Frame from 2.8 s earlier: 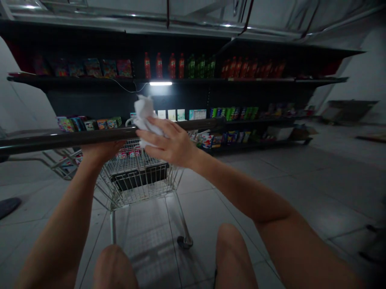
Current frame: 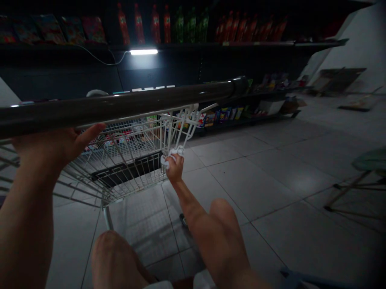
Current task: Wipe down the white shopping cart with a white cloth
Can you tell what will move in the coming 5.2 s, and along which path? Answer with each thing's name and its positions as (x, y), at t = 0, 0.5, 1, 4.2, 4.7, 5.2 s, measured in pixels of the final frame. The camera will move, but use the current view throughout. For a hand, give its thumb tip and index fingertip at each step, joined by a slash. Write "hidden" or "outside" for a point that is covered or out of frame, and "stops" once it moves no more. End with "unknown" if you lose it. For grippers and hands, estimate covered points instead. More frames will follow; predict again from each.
white cloth: (173, 157) (190, 144) (188, 122) (66, 163) (125, 160) (146, 159)
white wire shopping cart: (128, 157) (128, 158) (127, 157) hidden hidden (127, 148)
left hand: (103, 125)/(76, 107) (104, 125)/(76, 107) (104, 124)/(85, 110) unknown
right hand: (168, 162)/(165, 161) (185, 151)/(180, 145) (185, 128)/(179, 126) (63, 180)/(57, 156) unknown

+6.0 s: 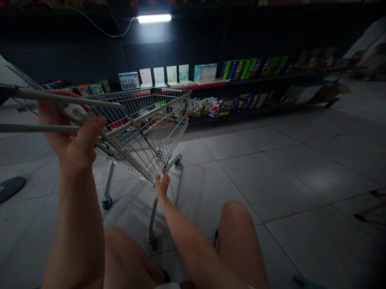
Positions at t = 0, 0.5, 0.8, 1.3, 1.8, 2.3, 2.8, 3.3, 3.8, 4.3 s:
white cloth: (162, 174) (163, 144) (163, 154) (154, 138) (147, 105) (122, 114) (82, 175) (130, 208) (132, 202) (130, 166)
white wire shopping cart: (139, 136) (140, 133) (140, 132) (135, 134) (130, 138) (126, 141) (129, 150) (128, 163) (128, 160) (131, 157)
left hand: (106, 125)/(76, 101) (105, 126)/(80, 101) (104, 123)/(80, 103) (103, 122)/(78, 104) (104, 125)/(76, 104) (60, 139)/(44, 117) (79, 108)/(91, 133) (87, 148)/(75, 167) (91, 145)/(77, 164) (93, 142)/(80, 164)
right hand: (160, 175)/(162, 171) (161, 148)/(162, 139) (162, 152)/(161, 148) (155, 139)/(151, 133) (151, 102)/(148, 104) (125, 113)/(125, 111) (89, 177)/(80, 178) (121, 187)/(118, 186) (122, 201)/(119, 198) (133, 173)/(129, 175)

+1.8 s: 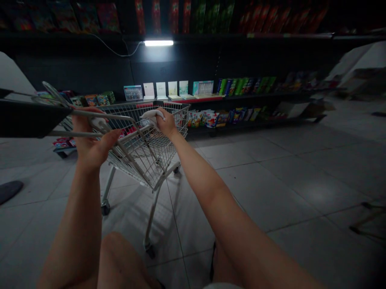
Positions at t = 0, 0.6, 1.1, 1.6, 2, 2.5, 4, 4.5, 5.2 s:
white cloth: (152, 117) (130, 124) (95, 175) (133, 209) (135, 203) (135, 170) (166, 191) (166, 167) (157, 142)
white wire shopping cart: (140, 144) (132, 148) (136, 155) (134, 167) (135, 164) (136, 162) (135, 159) (134, 158) (131, 157)
left hand: (121, 134)/(102, 117) (92, 144)/(80, 127) (103, 120)/(106, 140) (102, 152)/(89, 168) (105, 149)/(91, 166) (106, 147)/(93, 166) (109, 143)/(96, 162) (111, 143)/(94, 162) (106, 144)/(92, 164)
right hand: (156, 115)/(153, 117) (133, 124)/(133, 121) (101, 177)/(93, 178) (126, 188)/(123, 188) (126, 202)/(123, 199) (137, 177)/(133, 178) (161, 187)/(160, 179) (167, 166)/(168, 167) (169, 139)/(159, 133)

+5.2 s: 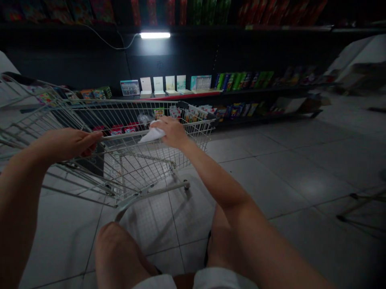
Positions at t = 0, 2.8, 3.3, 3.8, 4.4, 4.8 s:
white cloth: (153, 135) (165, 181) (165, 184) (164, 186) (193, 164) (203, 139)
white wire shopping cart: (127, 149) (111, 163) (103, 163) (107, 161) (116, 158) (119, 155)
left hand: (102, 136)/(89, 156) (164, 143)/(149, 155) (164, 143)/(153, 152) (163, 144)/(155, 148) (163, 143)/(154, 150) (166, 139)/(157, 146)
right hand: (164, 132)/(155, 127) (162, 186)/(159, 181) unknown

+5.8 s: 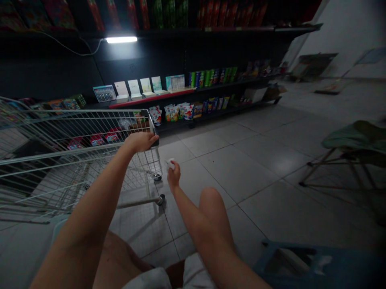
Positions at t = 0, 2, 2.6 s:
white cloth: (171, 164) (104, 188) (130, 144)
white wire shopping cart: (78, 165) (59, 178) (64, 179)
left hand: (158, 136)/(152, 143) (85, 190)/(83, 201) (90, 174)/(87, 184)
right hand: (168, 172)/(166, 164) (103, 186)/(98, 191) (131, 138)/(130, 142)

